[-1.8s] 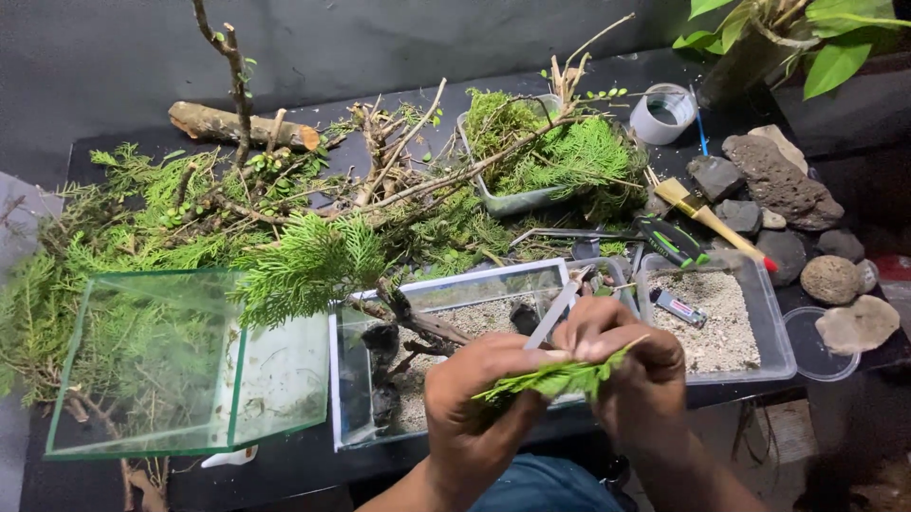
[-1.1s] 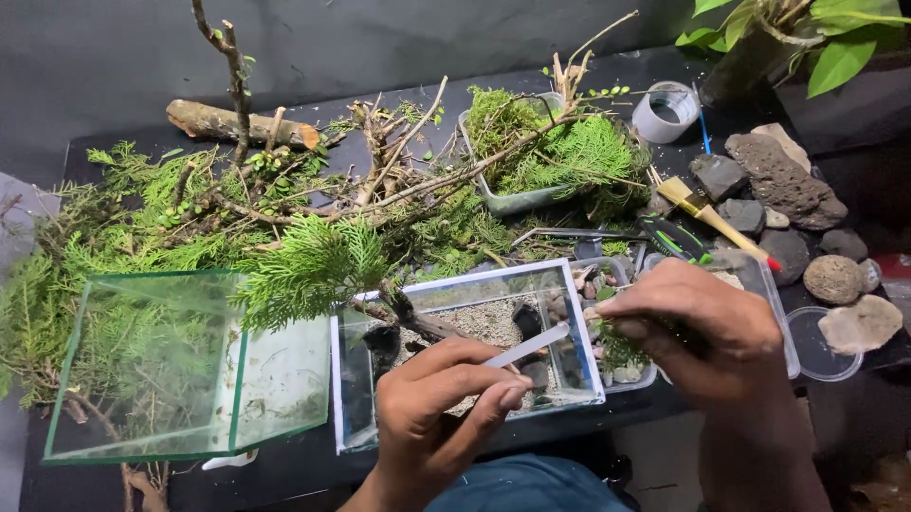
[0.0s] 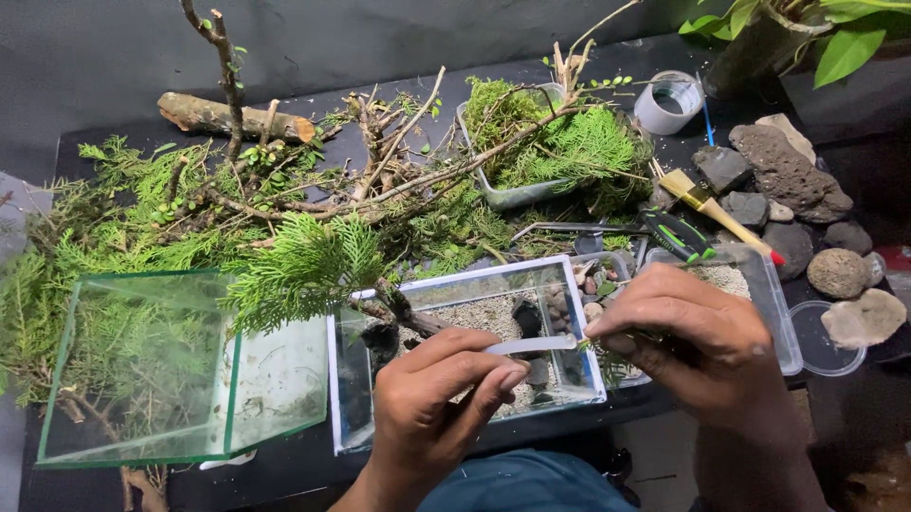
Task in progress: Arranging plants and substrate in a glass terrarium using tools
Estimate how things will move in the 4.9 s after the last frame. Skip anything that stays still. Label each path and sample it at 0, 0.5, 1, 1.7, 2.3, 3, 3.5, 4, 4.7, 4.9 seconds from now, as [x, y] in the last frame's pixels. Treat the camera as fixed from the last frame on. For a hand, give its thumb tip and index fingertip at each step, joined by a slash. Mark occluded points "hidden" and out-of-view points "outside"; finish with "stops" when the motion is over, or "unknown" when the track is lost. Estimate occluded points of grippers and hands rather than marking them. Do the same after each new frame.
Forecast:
green cypress sprig: [626, 348] [627, 347] [627, 348] [633, 346] [625, 353] [622, 352] [612, 360] [614, 357] [637, 350] [634, 350]
left hand: [512, 371]/[517, 366] [520, 382]/[523, 378] [511, 380]/[516, 375] [522, 385]/[520, 377] [516, 386]/[518, 382] [513, 387]/[515, 383] [523, 394]/[516, 388] [527, 396]/[520, 393] [520, 394]/[512, 388] [518, 393]/[511, 387]
right hand: [608, 344]/[595, 331] [613, 334]/[601, 314] [604, 336]/[595, 320] [617, 339]/[606, 325] [608, 337]/[598, 323] [598, 339]/[592, 324] [592, 345]/[581, 332] [586, 339]/[581, 324] [608, 354]/[615, 334] [605, 355]/[613, 336]

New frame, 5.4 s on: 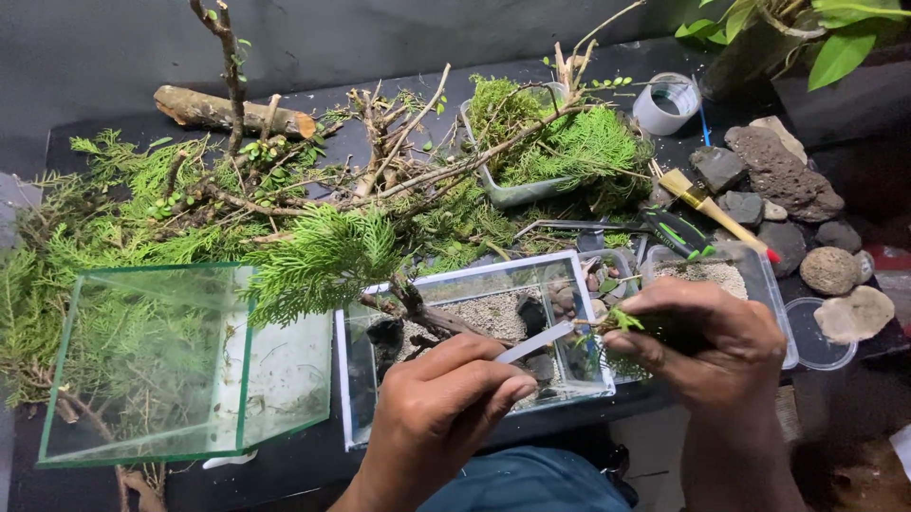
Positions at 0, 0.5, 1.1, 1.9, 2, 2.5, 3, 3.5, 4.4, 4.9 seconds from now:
translucent white glue stick: [530, 346] [536, 350] [534, 355] [525, 348] [524, 347] [522, 347] [527, 349] [471, 363] [472, 410] [464, 399]
green cypress sprig: [632, 333] [647, 337] [651, 330] [640, 329] [638, 333] [632, 330] [638, 318] [807, 198] [514, 236] [479, 226]
left hand: [526, 386]/[518, 380] [532, 389]/[524, 383] [533, 392]/[524, 388] [529, 393]/[521, 387] [530, 392]/[523, 388] [520, 389]/[513, 383] [524, 389]/[517, 386] [467, 402]/[469, 399] [465, 453]/[459, 442] [456, 437]/[450, 432]
right hand: [605, 345]/[637, 303] [619, 351]/[658, 321] [623, 357]/[674, 307] [602, 344]/[658, 312] [598, 342]/[638, 322] [599, 347]/[650, 315] [609, 335]/[657, 293] [756, 194]/[787, 198] [520, 255]/[471, 221] [487, 247]/[445, 202]

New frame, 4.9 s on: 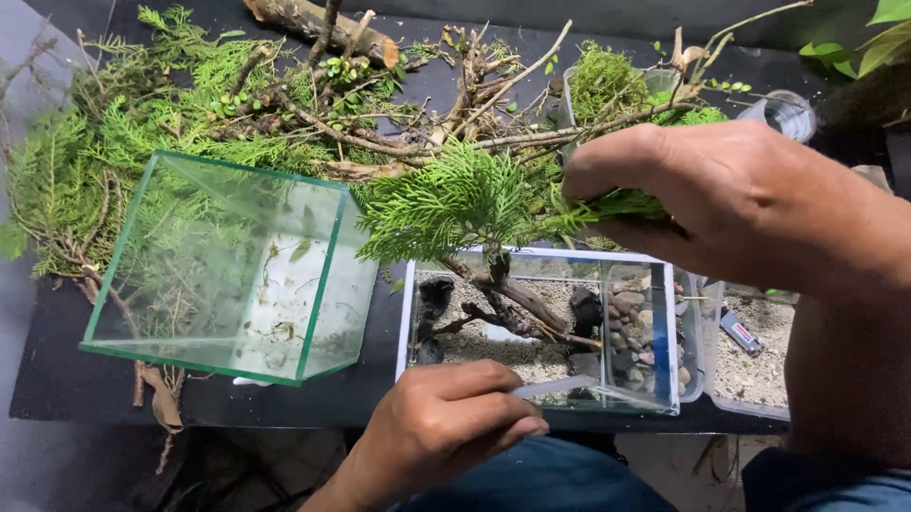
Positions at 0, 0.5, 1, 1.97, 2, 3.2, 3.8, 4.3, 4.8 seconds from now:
green cypress sprig: [612, 208] [593, 208] [558, 213] hidden hidden [574, 216] [571, 217] [574, 216] [564, 224]
right hand: [610, 233]/[585, 173] [590, 226]/[558, 177] [561, 209]/[536, 189] [555, 200]/[532, 207] [555, 200]/[533, 208] [576, 242]/[537, 187] [567, 242]/[532, 196] [572, 244]/[536, 188] [575, 245]/[532, 191]

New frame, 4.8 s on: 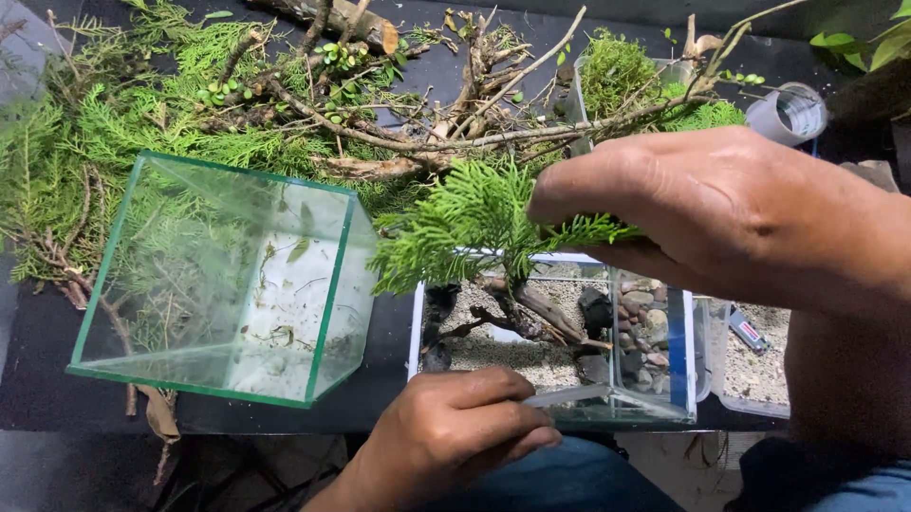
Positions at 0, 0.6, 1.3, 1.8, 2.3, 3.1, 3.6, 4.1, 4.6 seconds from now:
right hand: [596, 251]/[555, 195] [572, 258]/[557, 190] [571, 258]/[557, 193] [571, 263]/[549, 195] [571, 265]/[550, 196] [569, 265]/[547, 199] [572, 260]/[545, 197] [568, 258]/[546, 198] [577, 266]/[553, 192]

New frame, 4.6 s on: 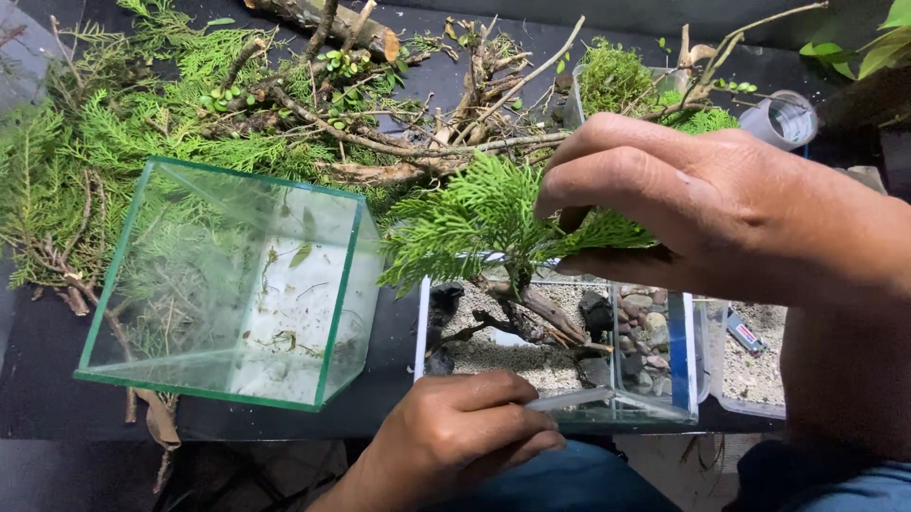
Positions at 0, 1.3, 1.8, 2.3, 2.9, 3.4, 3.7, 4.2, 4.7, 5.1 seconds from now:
translucent white glue stick: [562, 400] [479, 312] [474, 300] [473, 297] [472, 298] [467, 329] [477, 306] [471, 293] [466, 284] [467, 281]
left hand: [554, 436]/[540, 426] [482, 357]/[482, 343] [484, 336]/[478, 335] [482, 331]/[469, 340] [481, 337]/[468, 346] [476, 373]/[466, 376] [488, 346]/[481, 339] [481, 322]/[475, 322] [471, 316]/[468, 316] [468, 313]/[468, 312]

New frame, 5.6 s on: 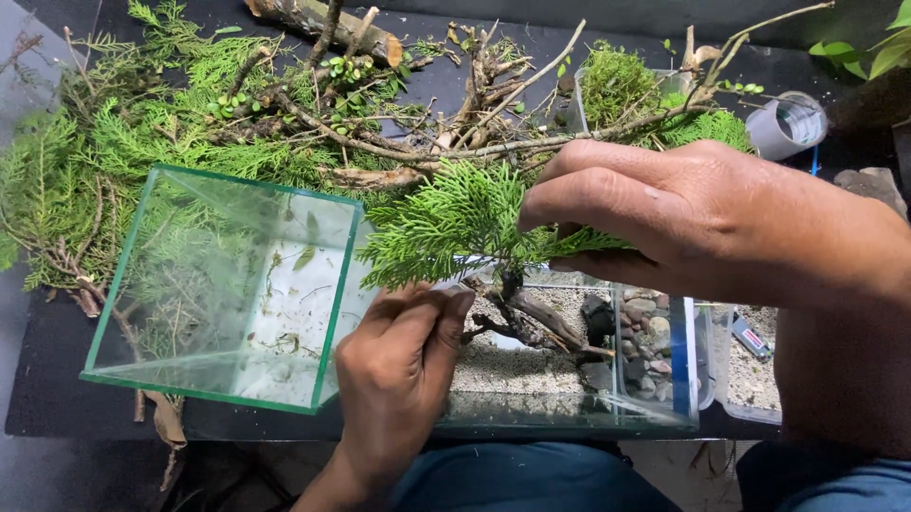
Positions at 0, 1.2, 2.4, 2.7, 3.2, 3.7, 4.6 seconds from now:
translucent white glue stick: [451, 287] [450, 327] [466, 343] stops
green cypress sprig: [582, 240] [582, 241] [623, 238] [622, 213] [583, 187] [577, 190] [591, 212]
left hand: [462, 308]/[459, 305] [455, 372]/[454, 369] [469, 386]/[465, 388] [469, 388]/[467, 387] [468, 386]/[467, 388] [466, 383]/[469, 376] [468, 381]/[474, 376]
right hand: [578, 259]/[535, 208] [572, 266]/[535, 210] [637, 280]/[573, 196] [619, 254]/[587, 172] [562, 218]/[590, 133] [555, 250]/[584, 141] [534, 262]/[561, 242]

